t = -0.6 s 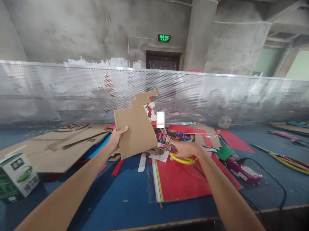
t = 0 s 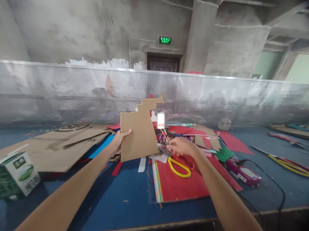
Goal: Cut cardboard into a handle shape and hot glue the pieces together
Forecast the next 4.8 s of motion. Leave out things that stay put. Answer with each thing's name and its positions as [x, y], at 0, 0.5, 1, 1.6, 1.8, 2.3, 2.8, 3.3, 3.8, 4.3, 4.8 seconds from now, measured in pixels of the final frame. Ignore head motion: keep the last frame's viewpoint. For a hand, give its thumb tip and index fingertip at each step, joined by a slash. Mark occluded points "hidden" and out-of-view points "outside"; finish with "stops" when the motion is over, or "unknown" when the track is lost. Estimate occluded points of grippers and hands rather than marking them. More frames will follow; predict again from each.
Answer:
stepped brown cardboard sheet: [139, 132] [145, 132] [151, 125] [163, 118] [162, 118] [162, 119] [163, 118] [161, 120] [161, 120] [164, 118] [160, 120]
narrow cardboard handle cutout: [116, 157] [116, 157] [116, 157] [141, 150] [142, 151] [140, 147] [137, 150] [136, 153] [133, 155] [138, 155] [138, 155]
left hand: [132, 131]/[134, 129] [135, 131]/[138, 130] [142, 132]/[147, 132] [143, 154]/[147, 151] [145, 154]/[148, 151] [141, 152]/[143, 148] [146, 154]/[147, 152] [149, 150]/[151, 145] [155, 155]/[159, 157] [146, 143]/[149, 141] [144, 159]/[146, 155]
right hand: [166, 148]/[170, 152] [159, 141]/[159, 140] [166, 132]/[166, 128] [174, 128]/[174, 124] [172, 128]/[173, 125] [173, 128]/[173, 125] [173, 128]/[174, 125] [172, 128]/[173, 125] [172, 128]/[172, 126] [174, 128]/[174, 125] [172, 128]/[172, 126]

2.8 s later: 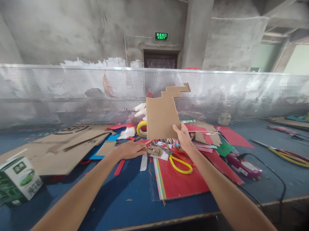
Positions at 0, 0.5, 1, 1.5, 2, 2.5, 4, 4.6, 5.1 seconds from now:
stepped brown cardboard sheet: [162, 116] [161, 118] [160, 118] [164, 116] [160, 118] [161, 118] [175, 104] [158, 113] [137, 133]
left hand: [147, 153]/[148, 151] [150, 148]/[152, 143] [156, 154]/[160, 155] [147, 142]/[149, 139] [145, 158]/[147, 153] [147, 156]/[152, 156] [137, 128]/[139, 127] [132, 126]/[133, 129] [146, 120]/[147, 119]
right hand: [173, 125]/[173, 122] [172, 125]/[172, 123] [172, 126]/[172, 123] [174, 125]/[174, 122] [172, 126]/[172, 124] [172, 126]/[172, 124] [176, 124]/[179, 119] [173, 124]/[171, 119] [151, 125]/[148, 124]

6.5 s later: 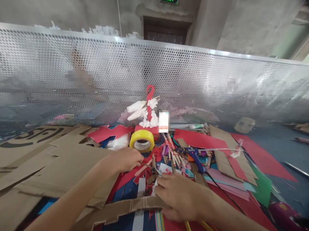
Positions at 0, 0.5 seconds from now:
left hand: [137, 163]/[135, 166] [144, 160]/[151, 160]

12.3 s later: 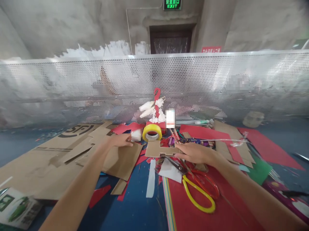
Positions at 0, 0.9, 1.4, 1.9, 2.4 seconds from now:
stepped brown cardboard sheet: [118, 158] [125, 148] [129, 161] [134, 163] [133, 162]
narrow cardboard handle cutout: [168, 151] [169, 149] [169, 159] [172, 160] [169, 160]
left hand: [133, 145]/[130, 142] [142, 134]/[140, 135] [146, 162]/[154, 159] [148, 156]/[151, 146] [149, 150]/[149, 141]
right hand: [176, 155]/[179, 154] [179, 151]/[177, 149] [180, 159]/[177, 153] [181, 164]/[179, 156] [176, 164]/[177, 158]

